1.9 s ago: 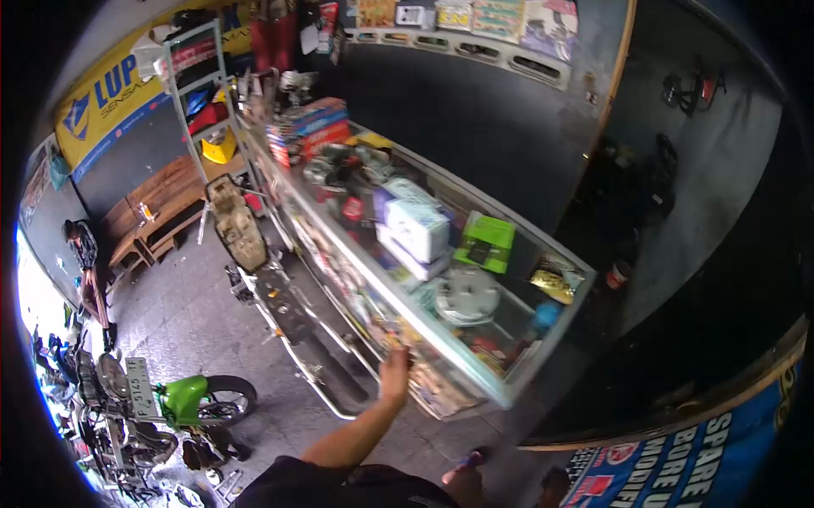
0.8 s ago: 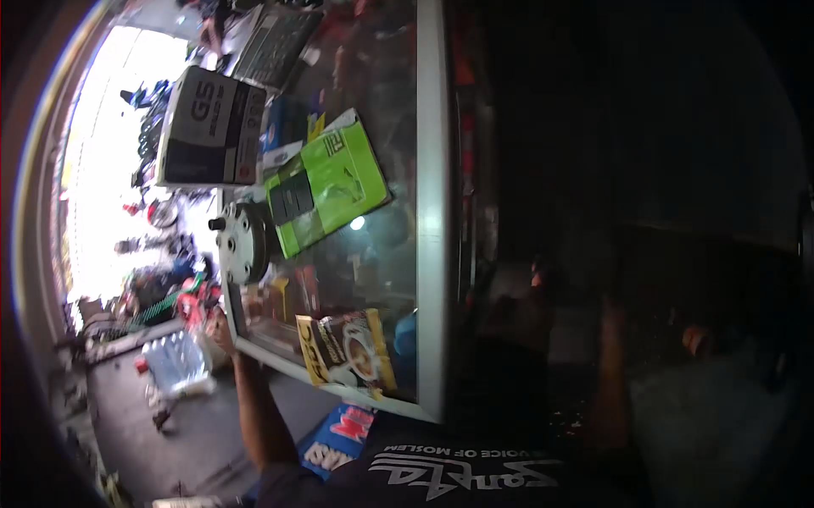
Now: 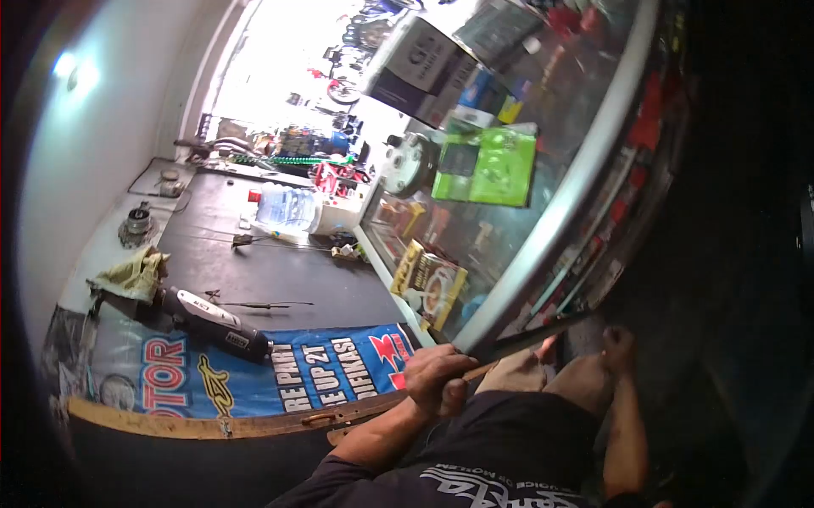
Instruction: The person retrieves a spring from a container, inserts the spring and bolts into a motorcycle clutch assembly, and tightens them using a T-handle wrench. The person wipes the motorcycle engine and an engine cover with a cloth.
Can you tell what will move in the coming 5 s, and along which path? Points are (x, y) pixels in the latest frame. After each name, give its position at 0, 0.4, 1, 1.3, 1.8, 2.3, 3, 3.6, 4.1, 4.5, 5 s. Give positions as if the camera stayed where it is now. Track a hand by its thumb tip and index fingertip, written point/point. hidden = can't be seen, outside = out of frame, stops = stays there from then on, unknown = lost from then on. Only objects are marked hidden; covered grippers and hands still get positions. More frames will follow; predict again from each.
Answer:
left hand: (460, 377)/(467, 362) (477, 379)/(473, 361) (478, 377)/(471, 357) (472, 378)/(469, 359) (470, 379)/(468, 360) (485, 375)/(474, 358) (493, 372)/(481, 359) (475, 359)/(457, 360) (488, 368)/(465, 365) (489, 362)/(472, 362) (488, 362)/(475, 366)
right hand: (609, 333)/(611, 331) (637, 332)/(635, 335) (635, 336)/(632, 337) (638, 331)/(635, 338) (636, 347)/(637, 344) (641, 341)/(643, 340) (644, 337)/(645, 337) (643, 340)/(643, 342) (644, 345)/(643, 347) (636, 340)/(636, 338) (637, 346)/(635, 346)

